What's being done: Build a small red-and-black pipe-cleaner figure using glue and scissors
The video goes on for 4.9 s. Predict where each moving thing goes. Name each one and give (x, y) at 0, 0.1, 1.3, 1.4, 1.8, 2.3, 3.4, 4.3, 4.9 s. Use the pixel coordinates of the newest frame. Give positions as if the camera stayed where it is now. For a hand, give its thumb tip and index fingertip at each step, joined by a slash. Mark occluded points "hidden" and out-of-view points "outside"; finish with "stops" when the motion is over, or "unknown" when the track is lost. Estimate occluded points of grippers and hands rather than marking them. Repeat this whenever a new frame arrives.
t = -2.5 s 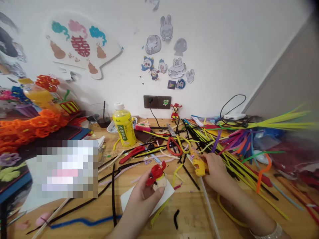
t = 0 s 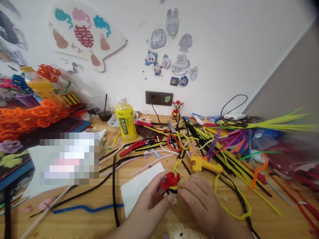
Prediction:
short black pipe-cleaner piece: (173, 191) (173, 191) (175, 187) (176, 188) (182, 188) stops
left hand: (176, 195)/(175, 175) (175, 193)/(174, 176) (169, 188)/(167, 169) (169, 189)/(169, 170) (178, 203)/(174, 172) (167, 187)/(167, 182) (168, 188)/(168, 184) stops
right hand: (188, 198)/(178, 194) (188, 198)/(177, 195) (183, 191)/(181, 188) (182, 191)/(181, 188) (181, 193)/(183, 186) (183, 195)/(180, 186) (186, 192)/(180, 187) stops

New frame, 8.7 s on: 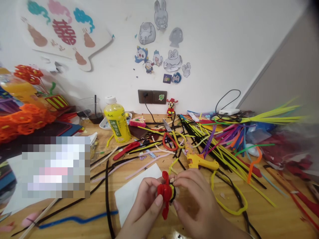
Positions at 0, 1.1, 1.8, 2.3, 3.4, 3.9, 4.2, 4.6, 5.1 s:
short black pipe-cleaner piece: (174, 193) (175, 193) (174, 191) (175, 192) (174, 190) (174, 191) (175, 193) (174, 196) (173, 200)
right hand: (180, 200)/(175, 188) (180, 198)/(175, 189) (177, 199)/(174, 186) (178, 199)/(174, 187) (178, 197)/(173, 186) (179, 196)/(174, 185) (179, 198)/(174, 186) (184, 187)/(178, 183) (178, 177)/(181, 186)

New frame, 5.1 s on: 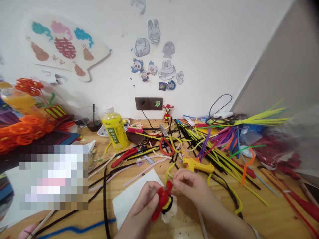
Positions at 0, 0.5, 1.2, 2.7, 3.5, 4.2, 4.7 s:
small pipe-cleaner figure with red hat: (165, 202) (156, 187) (157, 185) (156, 183) (157, 185) stops
short black pipe-cleaner piece: (169, 204) (158, 188) (161, 190) stops
left hand: (160, 194)/(160, 194) (152, 180)/(157, 172) (164, 197)/(162, 174) (158, 190)/(157, 171) (159, 193)/(158, 173) stops
right hand: (174, 182)/(177, 190) (177, 173)/(178, 168) (167, 189)/(164, 180) (169, 187)/(166, 186) (167, 189)/(164, 188) (165, 192)/(165, 188) (166, 193)/(165, 187)

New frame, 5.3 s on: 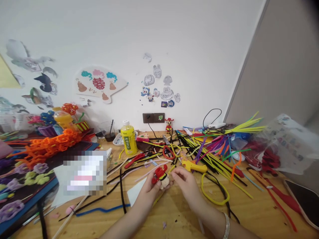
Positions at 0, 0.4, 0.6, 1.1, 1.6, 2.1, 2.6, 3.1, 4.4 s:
small pipe-cleaner figure with red hat: (161, 177) (158, 172) (154, 171) (155, 173) (159, 175) (164, 179) (152, 168) (152, 170) (155, 177)
short black pipe-cleaner piece: (163, 177) (160, 174) (156, 172) (153, 176) (157, 178) (164, 183) hidden hidden (155, 180)
left hand: (162, 179)/(163, 167) (163, 178)/(163, 168) (163, 177)/(158, 162) (162, 178)/(153, 161) (161, 183)/(156, 165) (164, 187)/(165, 180) (157, 168)/(157, 175) (160, 173)/(161, 174) (157, 184)/(167, 182)
right hand: (172, 173)/(170, 177) (174, 167)/(174, 171) (177, 165)/(176, 168) (165, 179)/(160, 182) (167, 177)/(166, 183) (169, 174)/(165, 171) (181, 164)/(180, 164) (178, 176)/(172, 175) (166, 182)/(166, 190)

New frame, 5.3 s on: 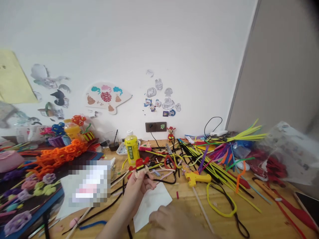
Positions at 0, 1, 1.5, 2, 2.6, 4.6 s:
small pipe-cleaner figure with red hat: (140, 169) (127, 164) (119, 162) (137, 171) (129, 163) hidden
short black pipe-cleaner piece: (140, 169) (127, 166) (119, 164) (137, 174) (129, 164) hidden
long black pipe cleaner: (162, 181) (166, 179) (168, 178) (157, 193) (161, 174) (169, 186)
right hand: (153, 237)/(157, 230) (162, 210)/(161, 175) (180, 181)/(173, 182) (169, 195)/(169, 195) (191, 171)/(189, 173) (178, 182)/(175, 169)

